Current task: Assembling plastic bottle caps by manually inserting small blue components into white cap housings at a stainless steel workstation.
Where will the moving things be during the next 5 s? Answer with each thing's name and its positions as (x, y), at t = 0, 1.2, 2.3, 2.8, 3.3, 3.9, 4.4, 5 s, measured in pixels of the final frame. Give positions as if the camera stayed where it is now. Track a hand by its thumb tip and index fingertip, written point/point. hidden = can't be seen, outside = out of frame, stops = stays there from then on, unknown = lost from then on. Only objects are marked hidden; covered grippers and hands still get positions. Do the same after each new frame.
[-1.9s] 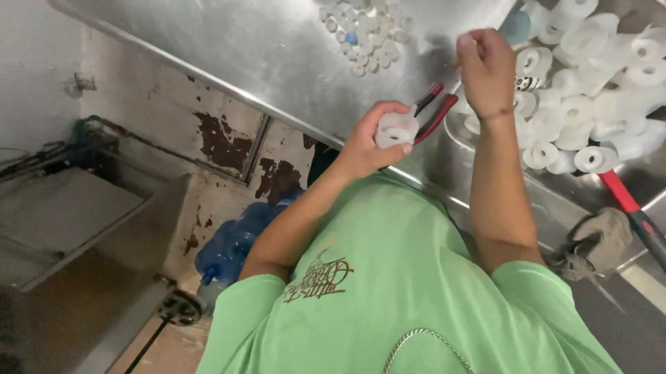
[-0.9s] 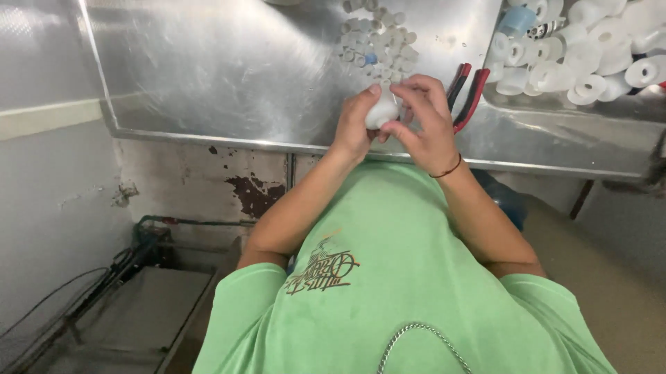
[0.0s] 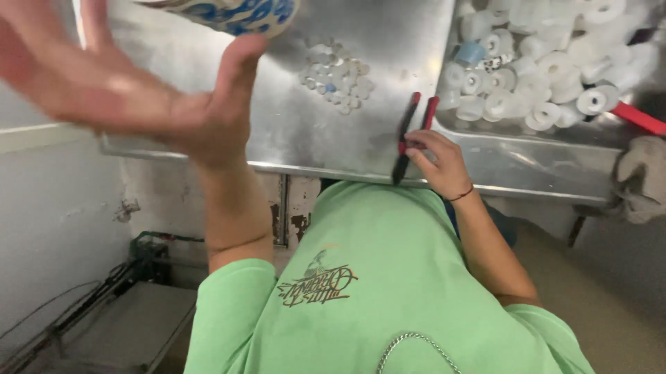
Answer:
white plastic bottle cap: hidden (350, 156) (312, 132) hidden hidden hidden hidden hidden
white plastic bottle cap: hidden hidden hidden hidden (488, 80) (337, 148) (294, 143) (291, 143)
small white plastic plug: hidden hidden hidden hidden hidden (371, 68) (370, 122) (340, 160)
left hand: (275, 32)/(62, 72) (370, 160)/(350, 135) (312, 124)/(309, 124) (320, 80)/(278, 33) (458, 153)/(447, 140) (347, 149)/(329, 144) (314, 165)/(290, 137) (291, 158)/(293, 154)
right hand: (410, 148)/(408, 136) (359, 47)/(356, 41) (311, 138)/(313, 109) (447, 130)/(447, 119) (470, 115)/(468, 91) (371, 67)/(373, 58) (371, 119)/(374, 112) (340, 164)/(344, 149)

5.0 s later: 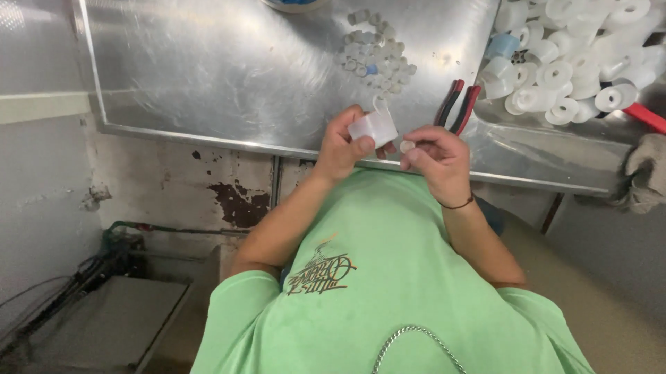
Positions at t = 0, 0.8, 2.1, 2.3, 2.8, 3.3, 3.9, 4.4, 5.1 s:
white plastic bottle cap: (374, 128) (387, 122) hidden hidden hidden hidden hidden hidden hidden
white plastic bottle cap: hidden hidden (399, 212) (385, 230) (307, 302) outside (262, 345) (290, 343) (310, 281)
left hand: (380, 144)/(367, 140) (390, 116)/(385, 131) (421, 236)/(383, 197) (373, 242)/(379, 217) (305, 329)/(289, 296) outside (266, 353)/(258, 338) (298, 348)/(286, 339) (318, 298)/(297, 271)
right hand: (408, 152)/(410, 137) (384, 139)/(410, 100) (404, 198)/(404, 193) (392, 219)/(391, 214) (315, 294)/(315, 285) (258, 325)/(268, 316) (217, 325)/(220, 325) (271, 316)/(272, 313) (352, 199)/(353, 198)

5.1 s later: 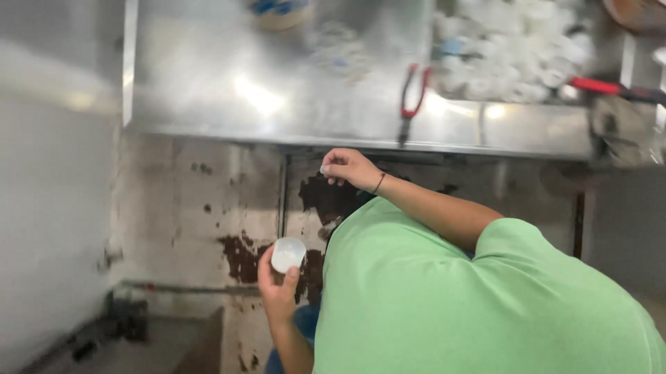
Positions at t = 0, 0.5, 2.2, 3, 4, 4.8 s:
white plastic bottle cap: (288, 255) (404, 155) hidden hidden hidden hidden
light blue plastic bottle cap: (452, 47) (452, 47) (452, 47) (452, 47) (482, 61) (386, 96)
small white plastic plug: (325, 169) (480, 157) hidden hidden hidden hidden
small white plastic plug: hidden hidden hidden (380, 59) (516, 77) hidden
left hand: (296, 268)/(277, 248) (409, 169)/(392, 147) unknown
right hand: (325, 170)/(326, 170) (480, 157)/(479, 158) (440, 196)/(437, 195) (495, 90)/(484, 91) (516, 80)/(516, 73) (384, 103)/(377, 90)

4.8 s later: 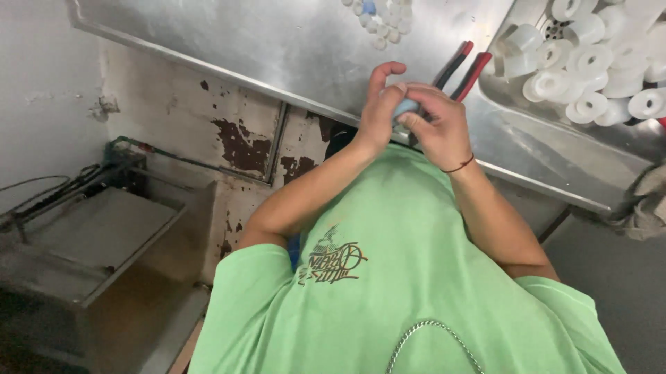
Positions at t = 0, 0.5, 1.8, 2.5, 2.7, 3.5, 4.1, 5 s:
light blue plastic bottle cap: (406, 109) outside hidden hidden hidden hidden hidden hidden
white plastic bottle cap: hidden hidden (425, 114) (344, 76) (354, 78) hidden hidden hidden
white plastic bottle cap: hidden hidden hidden hidden hidden hidden (547, 75) (339, 97)
left hand: (401, 89)/(405, 75) outside (446, 126)/(437, 99) (337, 46)/(352, 67) (353, 51)/(364, 70) outside (516, 157)/(524, 116) (344, 92)/(344, 96)
right hand: (399, 117)/(397, 96) (429, 104)/(446, 71) (466, 29)/(459, 34) (349, 89)/(352, 78) (344, 93)/(374, 48) (434, 123)/(430, 110) (540, 80)/(540, 87) (418, 18)/(432, 4)

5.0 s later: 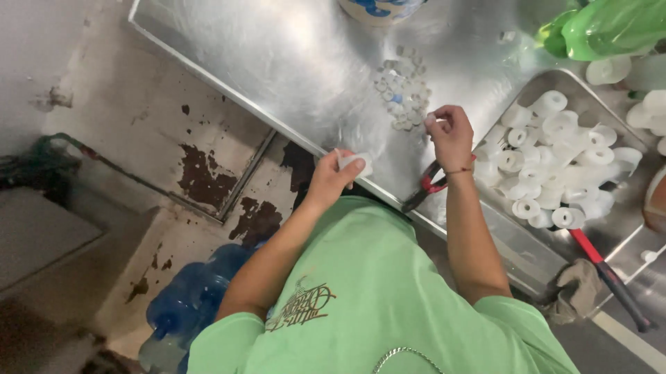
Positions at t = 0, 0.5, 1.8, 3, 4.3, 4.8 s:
left hand: (362, 161)/(358, 164) (368, 139)/(365, 159) (215, 251)/(211, 236) (66, 288)/(81, 284) outside (11, 292)/(16, 272)
right hand: (423, 123)/(434, 117) (352, 166)/(372, 137) (237, 225)/(235, 213) outside outside (32, 240)/(51, 227)

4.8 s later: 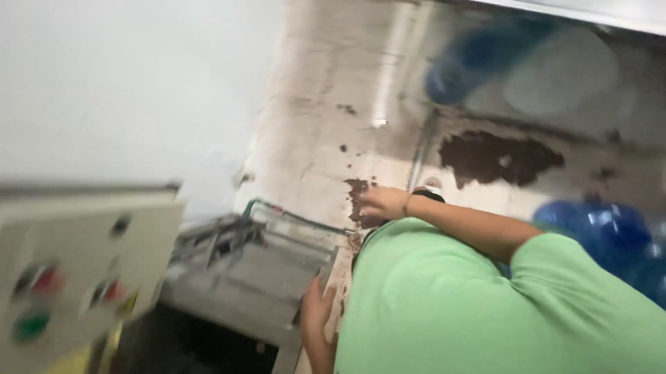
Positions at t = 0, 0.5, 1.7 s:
left hand: (333, 285)/(320, 274) (441, 148)/(426, 136) outside
right hand: (360, 212)/(361, 206) (512, 165)/(511, 154) outside

